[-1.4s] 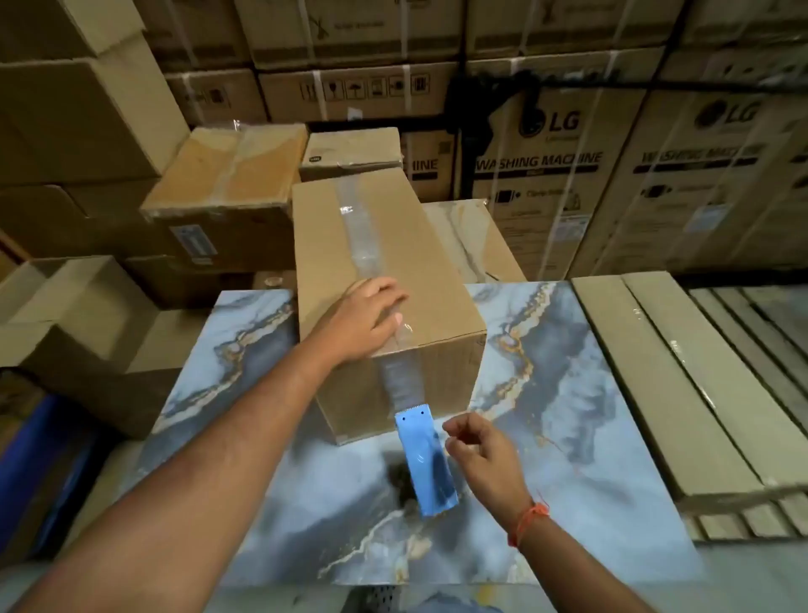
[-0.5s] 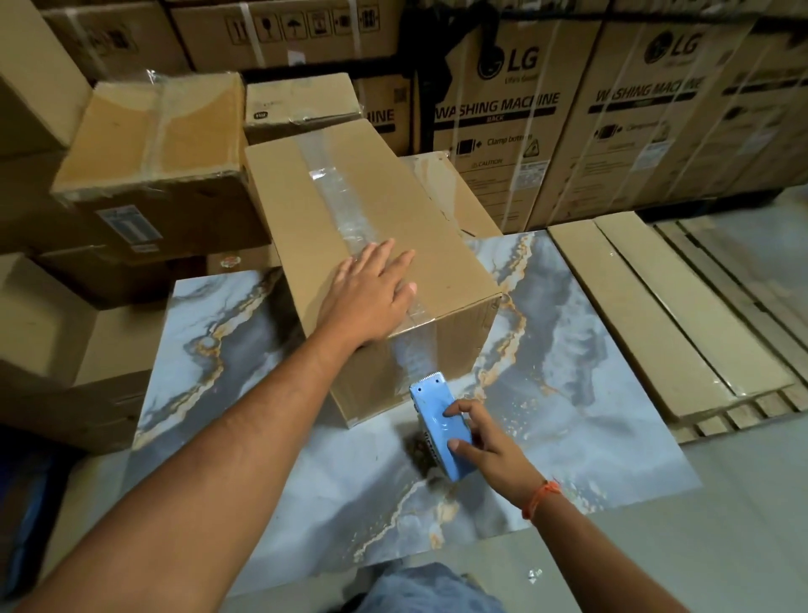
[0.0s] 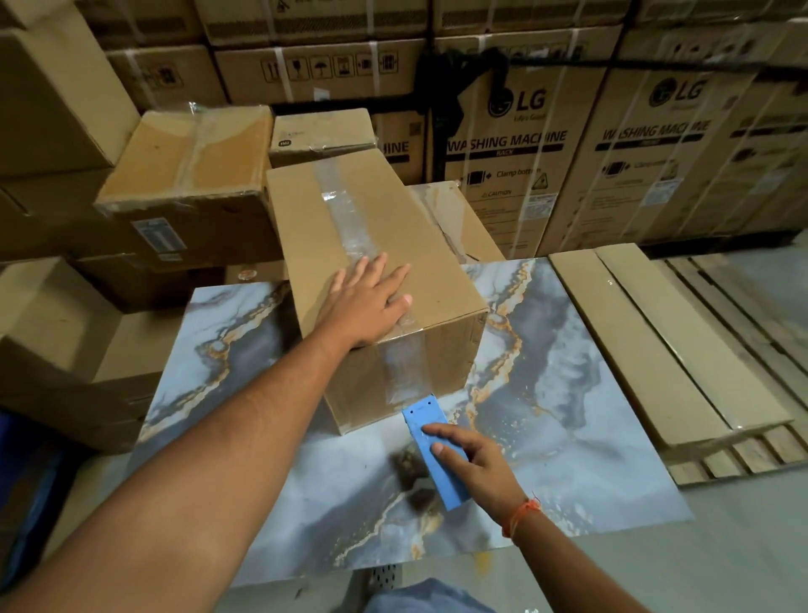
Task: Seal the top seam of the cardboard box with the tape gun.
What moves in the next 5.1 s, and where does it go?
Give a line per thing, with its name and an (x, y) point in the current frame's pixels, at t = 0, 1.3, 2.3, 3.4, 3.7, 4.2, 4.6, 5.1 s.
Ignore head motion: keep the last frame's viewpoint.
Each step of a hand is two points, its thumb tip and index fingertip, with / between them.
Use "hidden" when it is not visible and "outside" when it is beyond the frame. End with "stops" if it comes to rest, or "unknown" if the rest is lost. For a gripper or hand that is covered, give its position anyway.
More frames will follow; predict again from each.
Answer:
blue tape gun with clear tape roll: (436, 452) (437, 453) (436, 453) (434, 450) (434, 441) (432, 433) (445, 455) (452, 476)
right hand: (437, 446)/(427, 431) (436, 440)/(424, 422) (436, 434)/(424, 422) (438, 428)/(424, 413) (429, 417)/(416, 404) (427, 415)/(416, 404) (422, 412)/(429, 415) (449, 450)/(438, 437)

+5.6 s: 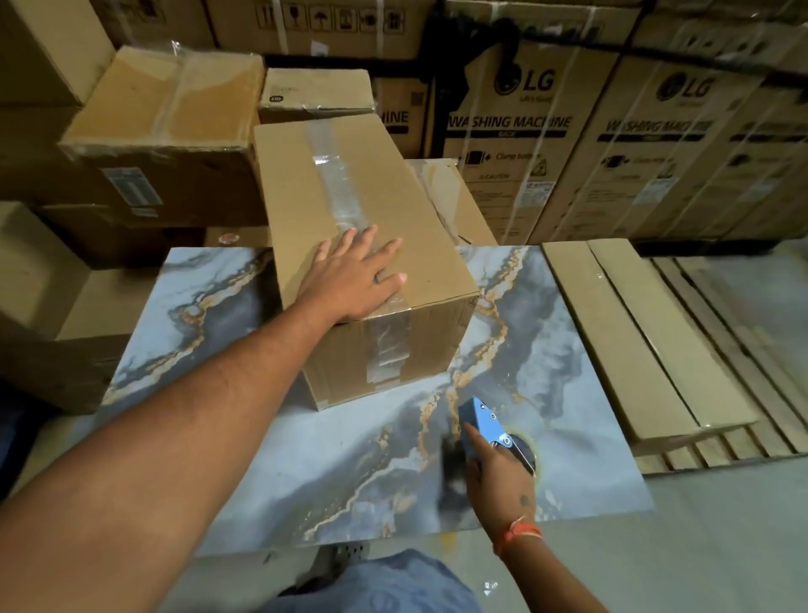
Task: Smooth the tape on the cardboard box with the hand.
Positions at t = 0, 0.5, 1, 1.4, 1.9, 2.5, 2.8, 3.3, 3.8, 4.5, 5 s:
blue tape gun with clear tape roll: (497, 440) (513, 438) (508, 450) (508, 450) (508, 450) (508, 450) (508, 450) (508, 450) (508, 450) (508, 437) (490, 418)
left hand: (403, 272)/(398, 235) (404, 272)/(399, 236) (404, 274)/(400, 237) (403, 279)/(406, 239) (402, 280)/(406, 238) (403, 279)/(405, 238) (402, 279)/(405, 237) (403, 280)/(401, 235) (392, 260)/(383, 217) (443, 438)/(445, 421) (484, 423)/(477, 410)
right hand: (477, 461)/(465, 423) (487, 455)/(479, 419) (405, 407)/(443, 372) (343, 344)/(403, 324) (348, 350)/(402, 353) (349, 347)/(398, 353) (328, 325)/(396, 319) (345, 353)/(394, 355) (358, 372)/(398, 355) (491, 466)/(494, 432) (503, 461)/(485, 441)

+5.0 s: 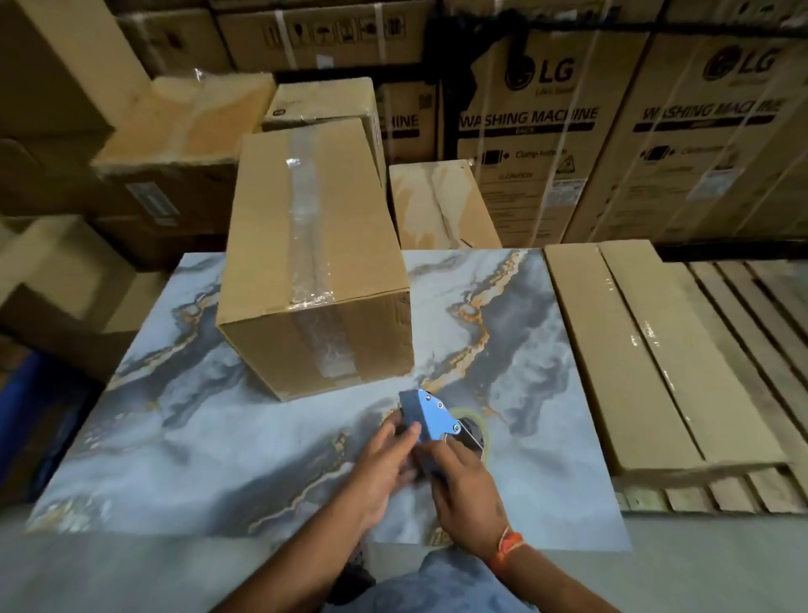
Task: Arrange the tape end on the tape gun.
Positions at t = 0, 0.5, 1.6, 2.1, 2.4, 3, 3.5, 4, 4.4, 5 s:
blue tape gun with clear tape roll: (439, 430) (402, 400) (416, 410) (421, 409) (431, 410) (424, 404) (423, 402) (430, 403) (423, 403) (410, 402)
left hand: (421, 434)/(420, 420) (408, 422)/(397, 377) (428, 434)/(422, 384) (432, 433)/(421, 386) (456, 431)/(426, 385) (444, 424)/(423, 373) (442, 426)/(422, 373) (444, 428)/(426, 372) (437, 427)/(423, 373) (422, 424)/(412, 373)
right hand: (435, 476)/(417, 452) (435, 459)/(412, 442) (443, 400)/(443, 416) (461, 396)/(464, 415) (457, 388)/(459, 407) (457, 379)/(463, 407) (463, 394)/(463, 382) (469, 388)/(467, 400) (481, 381)/(479, 395) (503, 362)/(503, 372)

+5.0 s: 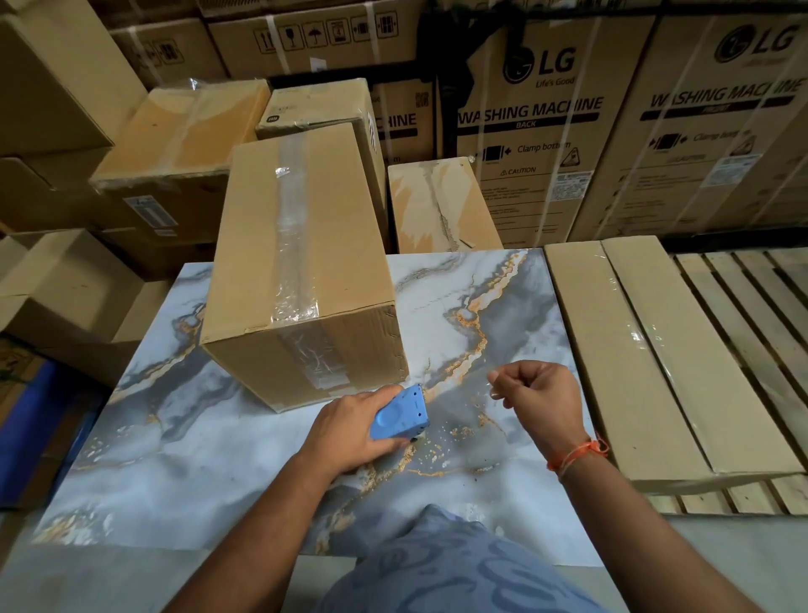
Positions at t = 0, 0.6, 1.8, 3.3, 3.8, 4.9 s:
blue tape gun with clear tape roll: (399, 416) (403, 416) (473, 438) (456, 435) stops
left hand: (411, 439)/(403, 385) (407, 441)/(405, 392) (481, 422)/(489, 399) (523, 401)/(517, 408) (511, 402)/(504, 411) (487, 413)/(496, 414)
right hand: (493, 374)/(493, 385) (558, 369)/(558, 381) (573, 402)/(567, 395) (530, 432)/(554, 432) (509, 436)/(519, 422) (498, 443)/(502, 431)

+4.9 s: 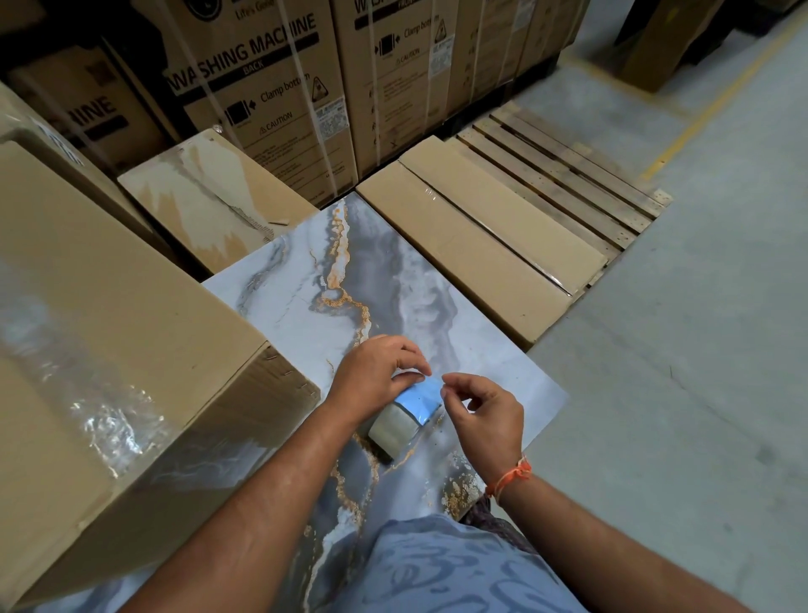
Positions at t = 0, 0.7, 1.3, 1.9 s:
blue tape gun with clear tape roll: (407, 413) (407, 413) (410, 413) (430, 400)
left hand: (421, 374)/(430, 370) (410, 383)/(421, 383) (424, 389)/(415, 385) (422, 418)/(415, 391)
right hand: (447, 392)/(444, 380) (436, 439)/(424, 391) (442, 452)/(425, 405) (464, 432)/(451, 412)

